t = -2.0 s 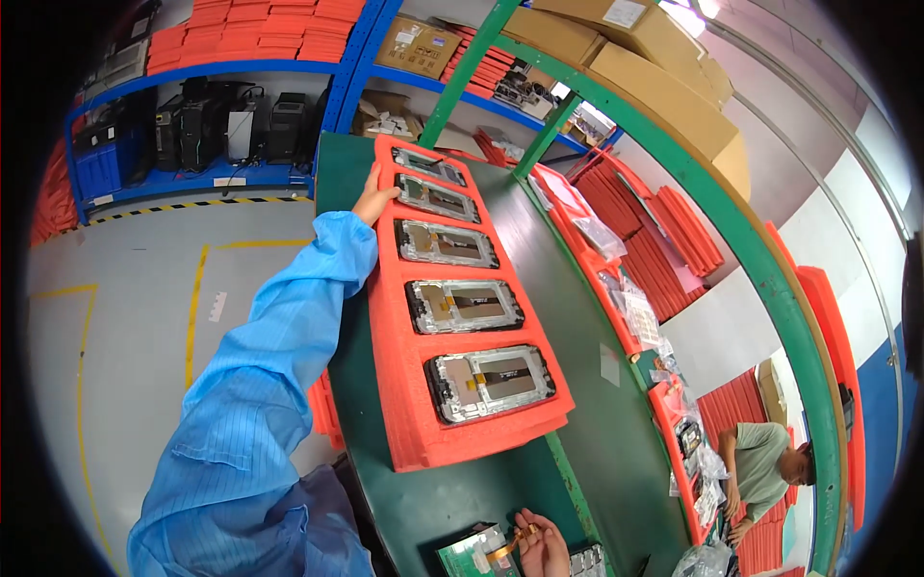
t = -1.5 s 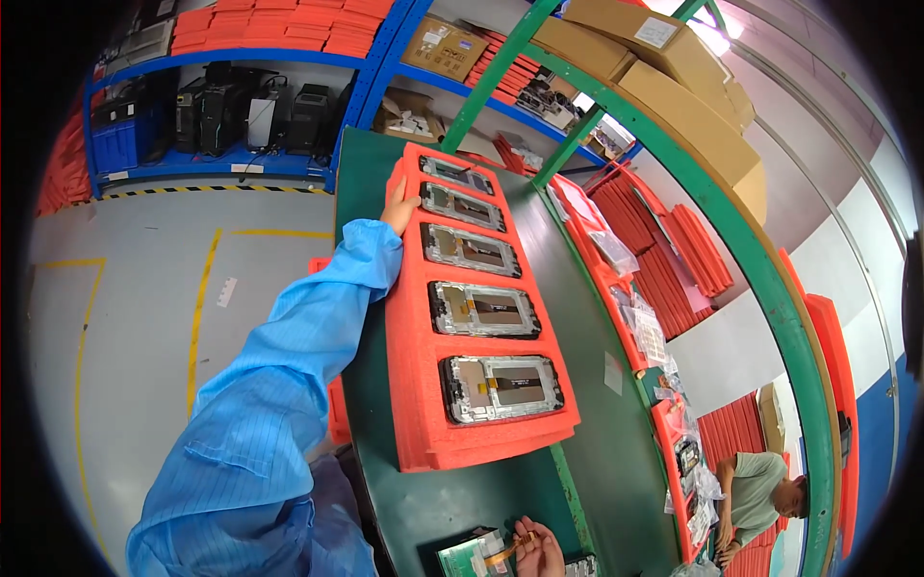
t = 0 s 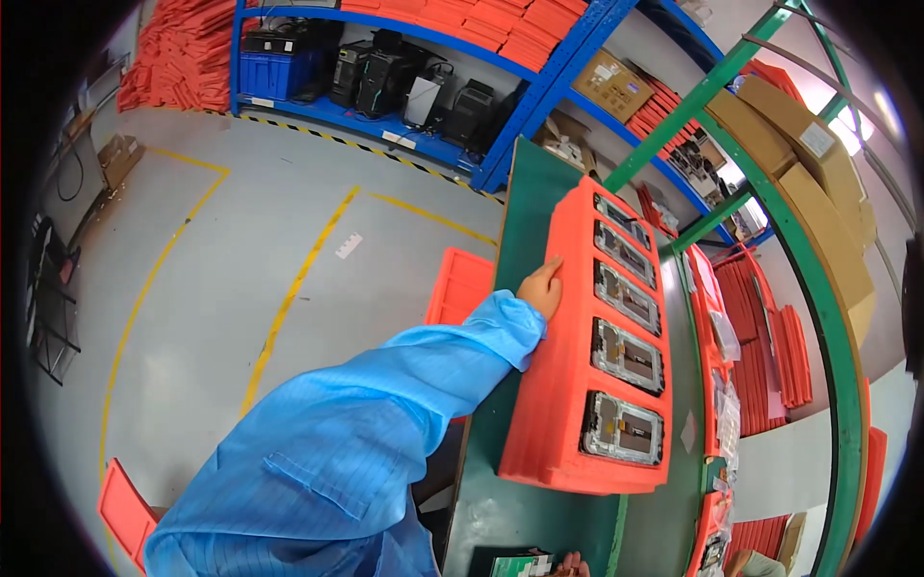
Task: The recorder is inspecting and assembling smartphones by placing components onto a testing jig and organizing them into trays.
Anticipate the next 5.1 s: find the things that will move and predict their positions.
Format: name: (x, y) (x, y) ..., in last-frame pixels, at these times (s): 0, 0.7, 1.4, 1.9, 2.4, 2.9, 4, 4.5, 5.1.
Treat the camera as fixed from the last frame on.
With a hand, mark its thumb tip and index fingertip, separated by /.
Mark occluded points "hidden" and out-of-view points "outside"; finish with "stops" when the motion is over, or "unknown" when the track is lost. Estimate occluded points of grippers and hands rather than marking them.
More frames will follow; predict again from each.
red foam tray: (462, 288) (462, 288) (460, 340) (449, 341) (397, 181) (635, 325) (634, 411) stops
left hand: (555, 278)/(559, 258) (548, 277)/(556, 265) (420, 420)/(424, 404) (403, 401)/(405, 387) (412, 267)/(389, 264) (582, 450)/(609, 436) (587, 523)/(607, 511) (593, 569)/(591, 567) outside
right hand: outside/(579, 562) outside/(592, 566) (604, 569)/(593, 551) (609, 576)/(596, 563) outside/(585, 567) outside/(583, 563) outside outside outside/(654, 575)

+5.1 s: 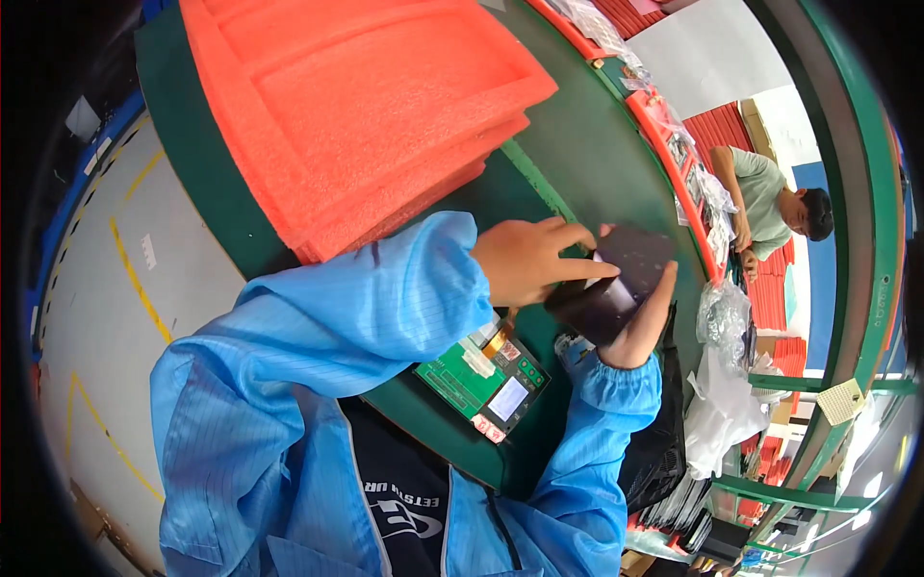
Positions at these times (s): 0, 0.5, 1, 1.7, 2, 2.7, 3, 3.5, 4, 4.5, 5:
black smartphone screen assembly: (612, 283) (601, 236) (588, 290) (592, 289) (586, 288) (573, 287) (575, 285) (581, 288) (545, 282) (530, 269) (536, 266)
orange flex cable: (512, 309) (512, 309) (512, 309) (506, 318) (514, 316) (511, 318) (517, 318) (521, 321) (513, 344) stops
left hand: (567, 299)/(609, 272) (562, 247)/(566, 235) (554, 264)/(572, 252) (534, 294)/(540, 279) (536, 291)/(543, 285) (531, 290)/(535, 288) (533, 288)/(539, 287) (538, 290)/(542, 288) (538, 249)/(537, 259) (545, 246)/(546, 241) (550, 233)/(549, 229)
right hand: (669, 264)/(642, 231) (606, 282)/(598, 266) (566, 285)/(561, 280) (567, 289)/(592, 266) (562, 289)/(587, 265) (552, 296)/(563, 280) (553, 295)/(567, 278) (555, 295)/(568, 278) (546, 299)/(562, 273) (540, 377)/(563, 307) (567, 361)/(582, 314)

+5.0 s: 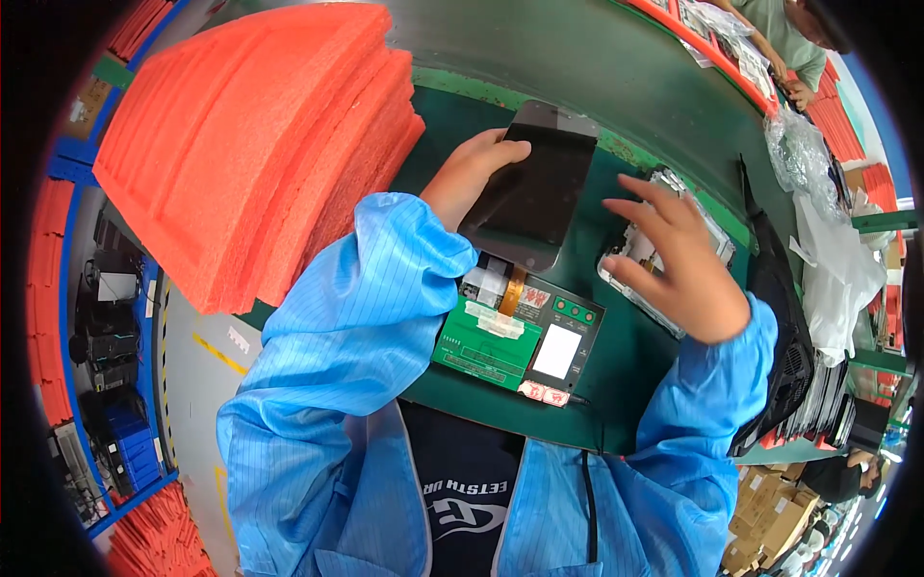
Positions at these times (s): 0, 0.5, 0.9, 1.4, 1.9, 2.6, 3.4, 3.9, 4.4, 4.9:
black smartphone screen assembly: (531, 185) (533, 195) (529, 193) (528, 198) (529, 200) (526, 192) (535, 207) (539, 220) (538, 222) (547, 223)
left hand: (521, 143)/(531, 138) (532, 155)/(532, 148) (524, 157)/(526, 149) (506, 160)/(523, 149) (504, 167)/(523, 152) (501, 139)/(521, 148) (527, 165)/(530, 154) (530, 180)/(540, 169) (529, 178)/(541, 166) (537, 179)/(555, 159)
right hand: (614, 280)/(609, 216) (610, 304)/(606, 289) (592, 317)/(588, 298) (591, 323)/(587, 298) (586, 327)/(589, 298) (591, 339)/(586, 315) (596, 338)/(593, 315) (595, 343)/(592, 320) (603, 336)/(593, 314) (548, 248)/(538, 223)

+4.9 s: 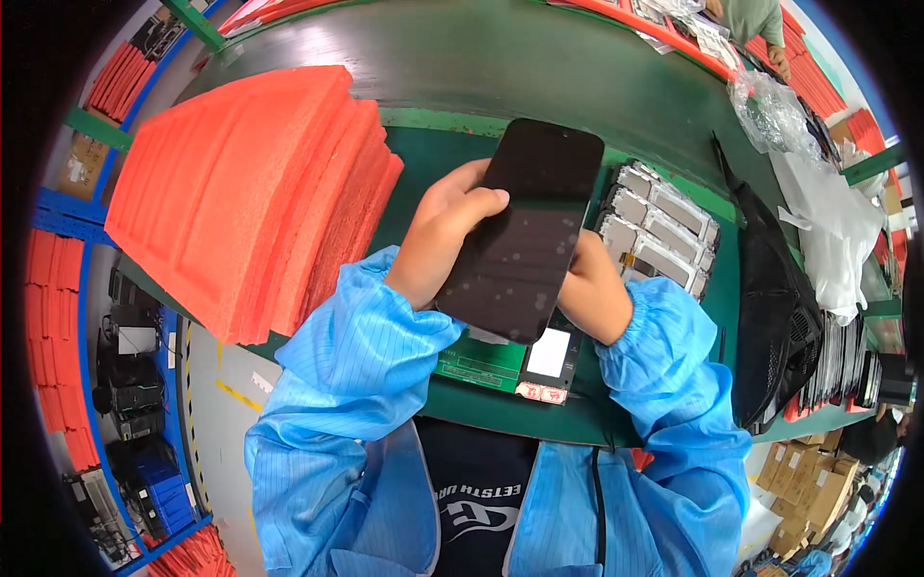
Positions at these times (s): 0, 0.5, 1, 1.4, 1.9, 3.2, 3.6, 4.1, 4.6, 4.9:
black smartphone screen assembly: (523, 231) (503, 211) (425, 318) (164, 158) (246, 178) (244, 190) stops
black smartphone screen assembly: (653, 260) (653, 260) (653, 260) (653, 260) hidden (607, 224) (546, 190) (562, 222) (591, 205) (592, 200)
orange flex cable: (497, 305) (497, 305) (497, 305) (497, 305) (497, 305) (497, 305) (497, 305) (500, 283) stops
left hand: (503, 192)/(523, 171) (470, 168)/(493, 145) (344, 363)/(284, 278) (119, 155)/(115, 107) (222, 155)/(226, 122) (552, 220)/(588, 183) (522, 207)/(533, 179) (505, 226)/(505, 188) (532, 219)/(543, 221) (534, 223)/(545, 229)
right hand: (528, 254)/(517, 233) (519, 226)/(497, 216) (643, 236)/(634, 205) (664, 253)/(662, 231) unknown

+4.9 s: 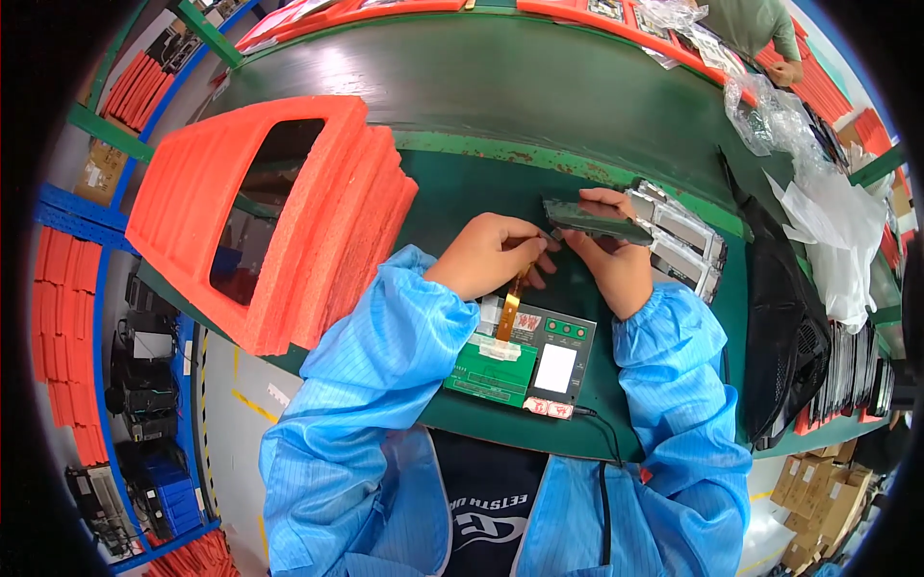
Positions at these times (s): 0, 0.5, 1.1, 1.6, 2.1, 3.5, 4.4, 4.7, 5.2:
black smartphone screen assembly: (596, 221) (594, 224) (590, 226) (586, 228) (592, 226) (575, 233) (560, 234) (560, 235) (581, 229)
left hand: (542, 244)/(553, 249) (543, 249)/(555, 252) (542, 253)/(555, 254) (541, 257)/(555, 255) (541, 257)/(553, 255) (514, 206)/(528, 210) (539, 242)/(554, 243) (535, 242)/(552, 242) (539, 249)/(559, 241)
right hand: (568, 233)/(588, 192) (563, 244)/(586, 195) (562, 244)/(580, 198) (562, 243)/(576, 201) (567, 240)/(582, 196) (561, 246)/(576, 198) (546, 255)/(544, 233) (547, 252)/(543, 232) (567, 239)/(574, 199)

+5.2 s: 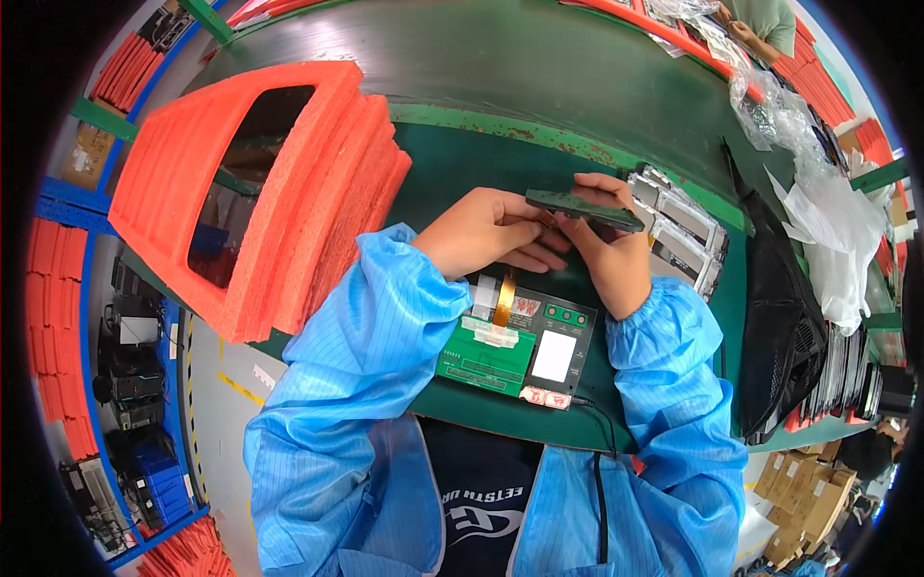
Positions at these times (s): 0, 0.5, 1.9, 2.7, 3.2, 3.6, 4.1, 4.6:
black smartphone screen assembly: (583, 211) (583, 211) (559, 212) (523, 216) (523, 207) (521, 201) (505, 194) (496, 192)
left hand: (539, 229)/(560, 222) (538, 226)/(557, 214) (520, 201)/(538, 206) (516, 179)/(532, 176) (514, 172)/(531, 168) (511, 167)/(528, 166) (487, 152)/(516, 162) (461, 147)/(482, 153)
right hand: (569, 220)/(578, 180) (560, 223)/(562, 199) (557, 231)/(571, 184) (597, 307)/(582, 226) (627, 282)/(611, 224) (743, 272)/(736, 224) (768, 270)/(764, 242) (749, 276)/(747, 254)

